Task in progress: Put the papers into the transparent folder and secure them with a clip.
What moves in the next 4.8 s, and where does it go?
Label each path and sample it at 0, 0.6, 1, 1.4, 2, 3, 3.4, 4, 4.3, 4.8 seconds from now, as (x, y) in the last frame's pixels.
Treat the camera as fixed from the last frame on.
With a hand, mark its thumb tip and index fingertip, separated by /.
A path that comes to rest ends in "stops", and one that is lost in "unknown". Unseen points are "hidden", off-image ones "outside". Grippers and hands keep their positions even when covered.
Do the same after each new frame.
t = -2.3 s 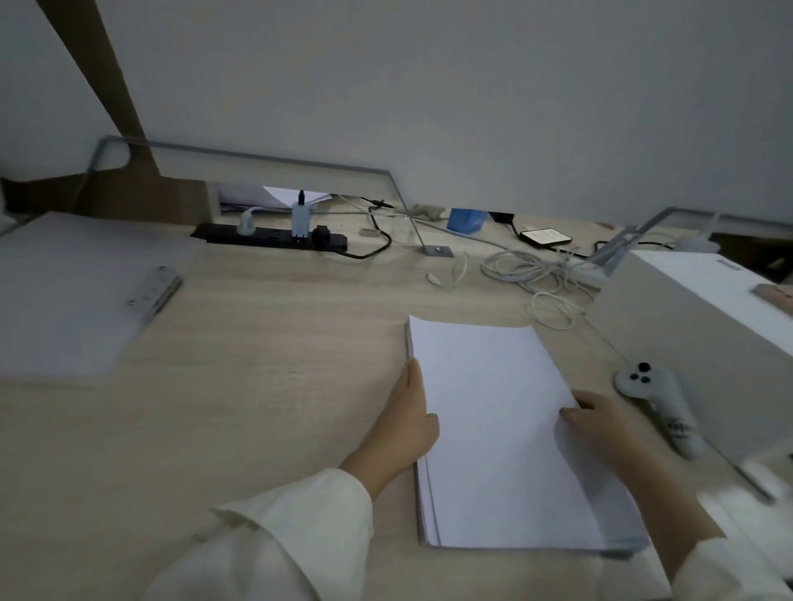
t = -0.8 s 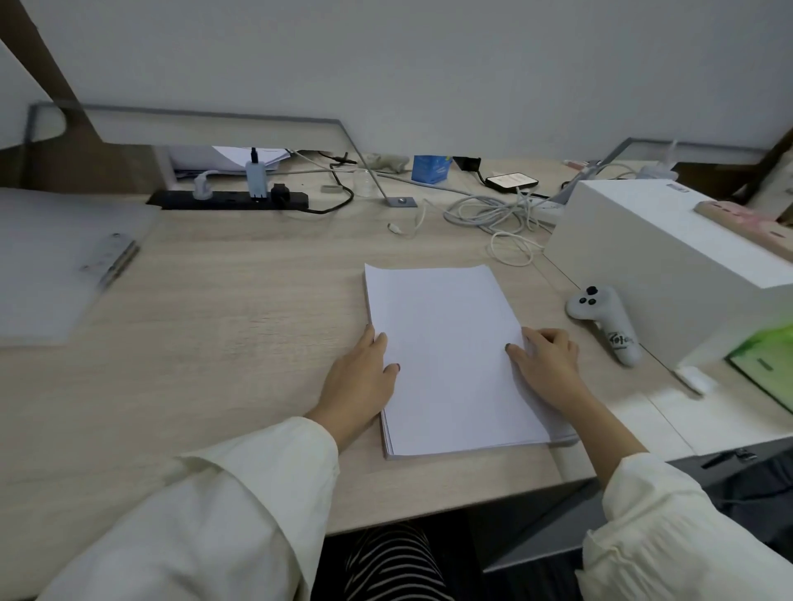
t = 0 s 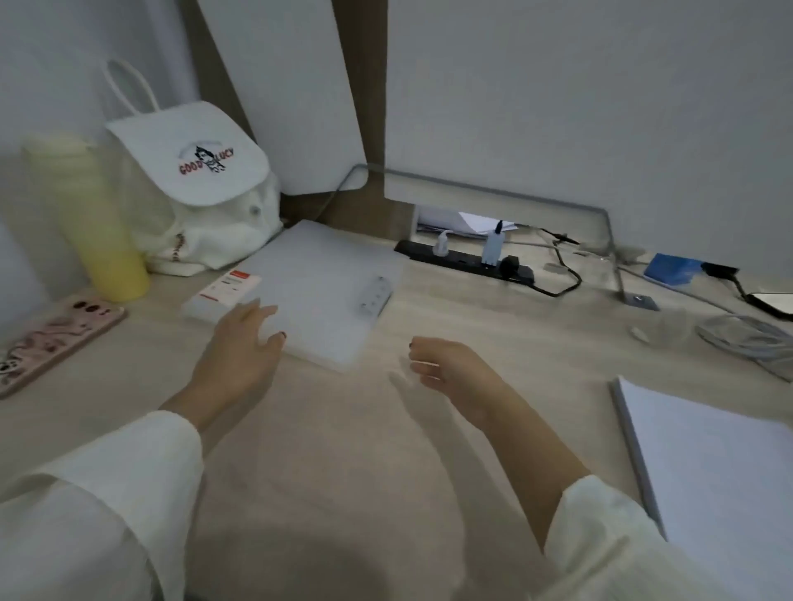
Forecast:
thick stack of white paper: (725, 489) (725, 489) (725, 489) (725, 489) (725, 489) (725, 489) (725, 489) (746, 544) (759, 553) (783, 571)
transparent folder with metal clips: (307, 288) (323, 289) (370, 312) (515, 410) (487, 383) (369, 399) (342, 396) stops
left hand: (284, 331)/(276, 305) (238, 315)/(215, 300) (287, 339)/(265, 330) (438, 469)/(424, 438) (448, 486)/(441, 449) (431, 500)/(419, 451) (526, 498)/(528, 435) (661, 493)/(682, 497) (692, 490)/(683, 461) (718, 501)/(696, 448)
right hand: (408, 350)/(407, 347) (366, 341)/(368, 342) (440, 358)/(432, 360) (657, 517)/(631, 496) (640, 489)/(557, 378) (503, 462)/(502, 424) (651, 488)/(695, 476) (685, 481)/(687, 477) (710, 492)/(691, 495) (736, 494)/(712, 496)

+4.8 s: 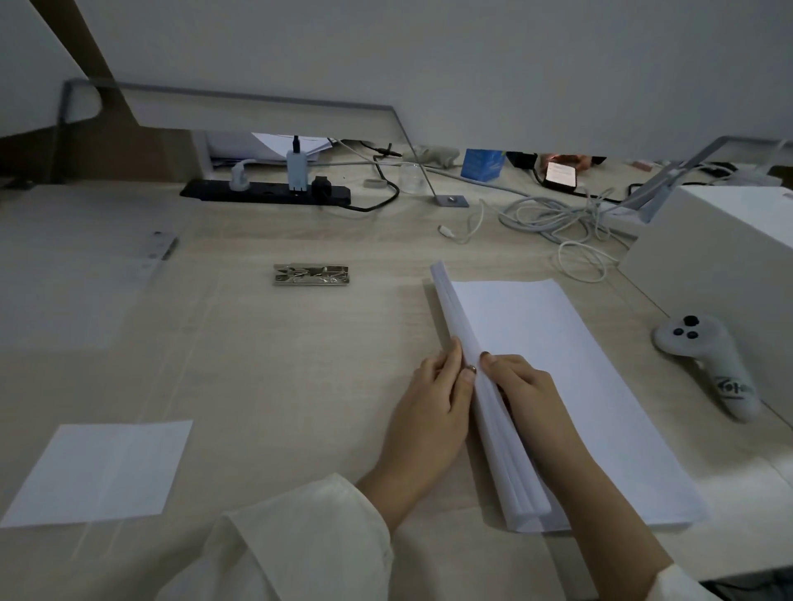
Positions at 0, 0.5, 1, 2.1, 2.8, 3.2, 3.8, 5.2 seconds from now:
thick stack of white paper: (564, 397) (564, 397) (562, 402) (555, 367) stops
sheaf of white paper: hidden hidden (550, 396) (556, 257) (271, 269) (290, 344) (303, 400) (288, 388)
left hand: (470, 363)/(459, 321) (468, 362)/(460, 324) (451, 369)/(443, 334) (465, 200)/(506, 176) (74, 284)/(91, 262) (141, 265)/(163, 298) (206, 325)/(193, 359) (210, 331)/(197, 358)
right hand: (485, 351)/(469, 359) (485, 354)/(468, 362) (488, 360)/(484, 388) (636, 264)/(608, 247) (401, 316)/(380, 286) (401, 328)/(382, 333) (381, 380)/(397, 393) (310, 297)/(283, 259)

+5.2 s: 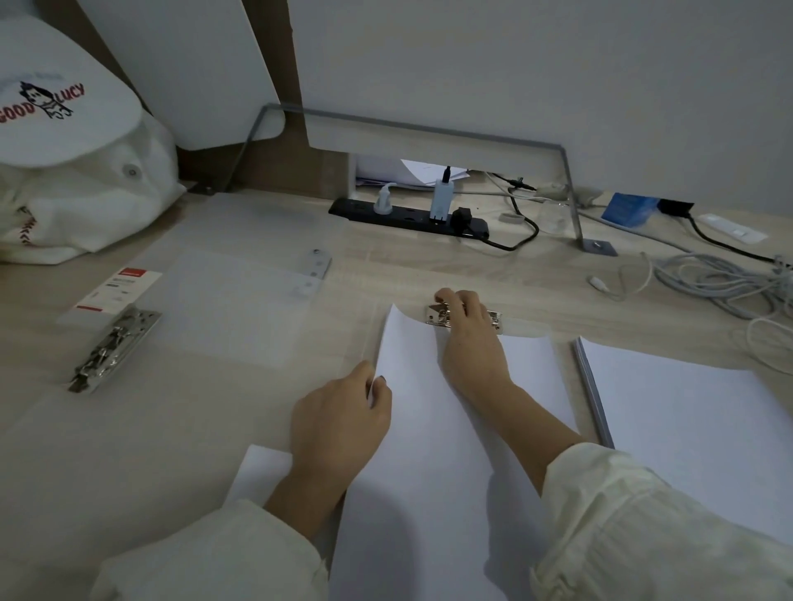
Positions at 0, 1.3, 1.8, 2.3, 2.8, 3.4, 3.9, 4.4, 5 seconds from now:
sheaf of white paper: (452, 446) (481, 485) (484, 461) (475, 456) (471, 458) (467, 460) (468, 461) (470, 458) (467, 446)
left hand: (377, 367)/(364, 394) (380, 360)/(369, 393) (381, 350)/(373, 371) (381, 360)/(348, 360) (379, 362)/(352, 365) (376, 361)/(358, 363) (381, 348)/(370, 320) (461, 402)/(451, 348) (464, 406)/(453, 344)
right hand: (462, 340)/(438, 296) (566, 383)/(569, 381) (552, 386)/(559, 372) (542, 385)/(553, 358) (541, 385)/(547, 365) (539, 389)/(536, 389) (538, 387)/(536, 382) (540, 350)/(539, 338) (510, 307)/(494, 276)

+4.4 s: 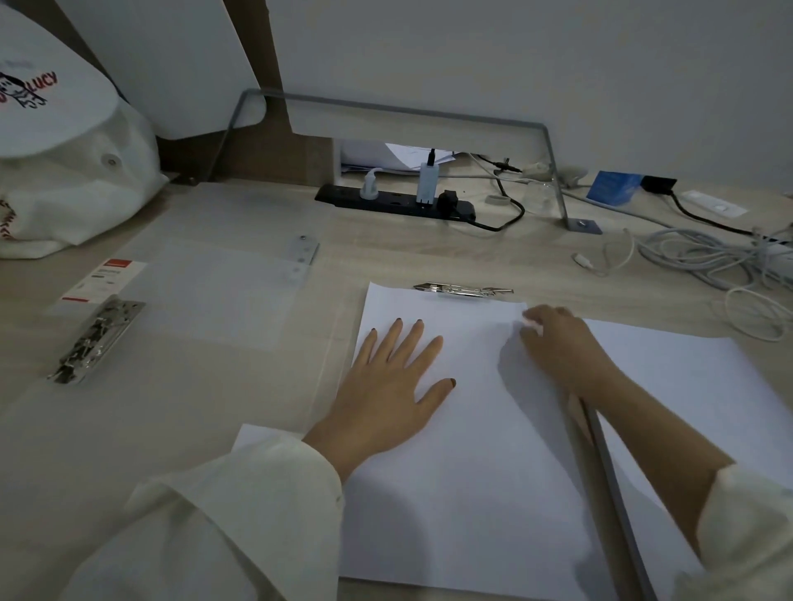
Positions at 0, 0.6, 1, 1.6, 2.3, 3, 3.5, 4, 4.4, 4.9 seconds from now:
thick stack of white paper: (706, 427) (706, 427) (706, 427) (706, 427) (706, 427) (706, 427) (743, 474) (744, 475) (754, 481) (761, 484)
sheaf of white paper: (458, 427) (453, 415) (447, 411) (439, 405) (469, 434) stops
left hand: (450, 377)/(440, 326) (452, 379)/(441, 322) (447, 377)/(442, 321) (448, 374)/(438, 320) (449, 379)/(428, 351) (598, 444)/(593, 398) (627, 434)/(660, 454) (616, 431)/(627, 419) (612, 443)/(641, 432) (609, 454)/(634, 425)
right hand: (526, 326)/(526, 315) (496, 285)/(480, 256) (454, 284)/(429, 246) (422, 329)/(411, 271) (529, 320)/(504, 312) (599, 437)/(630, 449) (628, 432)/(631, 443) (632, 430)/(628, 439) (618, 431)/(624, 439) (626, 431)/(627, 440)

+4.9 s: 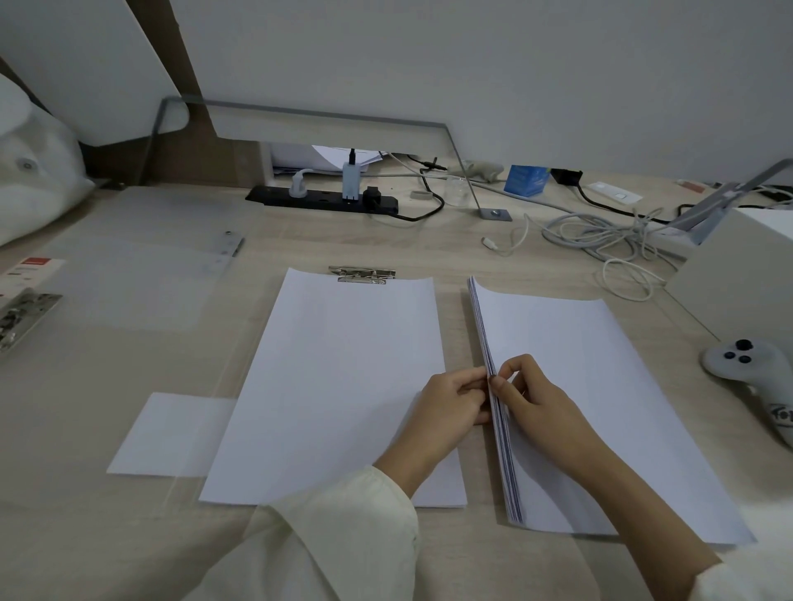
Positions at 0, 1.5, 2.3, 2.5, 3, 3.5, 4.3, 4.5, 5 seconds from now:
thick stack of white paper: (591, 403) (612, 460) (612, 460) (612, 460) (612, 460) (612, 460) hidden hidden hidden
sheaf of white paper: hidden (609, 398) (666, 249) (633, 279) (495, 264) (196, 321) (135, 351) (133, 355) (149, 352)
left hand: (477, 392)/(501, 369) (531, 332)/(502, 335) (555, 240)/(574, 224) (524, 276)/(530, 265) (375, 203)/(385, 195) outside outside outside/(2, 367) outside
right hand: (492, 373)/(496, 382) (501, 365)/(509, 372) (776, 279)/(759, 242) (732, 306)/(718, 268) (615, 239)/(595, 229) (277, 283)/(257, 286) (200, 316)/(185, 319) (200, 319)/(183, 322) (209, 322)/(191, 323)

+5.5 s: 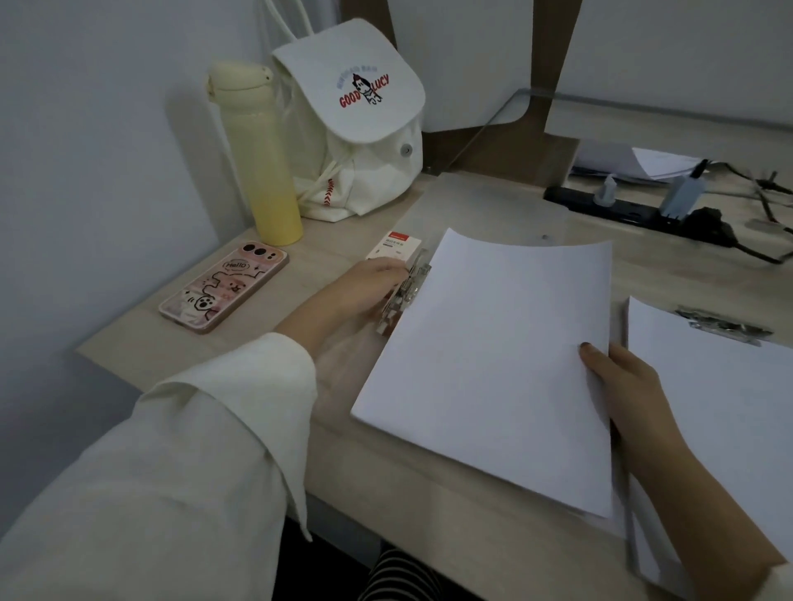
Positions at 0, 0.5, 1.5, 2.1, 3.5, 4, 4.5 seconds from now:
transparent folder with metal clips: (607, 465) (604, 482) (608, 480) (609, 482) (650, 390) (760, 459) (728, 442)
sheaf of white paper: (506, 357) (494, 358) (499, 361) (499, 362) (657, 394) outside (738, 447)
left hand: (403, 271)/(419, 275) (416, 269)/(425, 272) (395, 269)/(391, 320) (394, 319)/(402, 329) outside (719, 443)/(666, 380) (688, 446)/(645, 371)
right hand: (579, 345)/(564, 349) (571, 348)/(568, 373) (572, 352)/(559, 366) (571, 351)/(564, 374) (725, 285)/(628, 309) outside outside

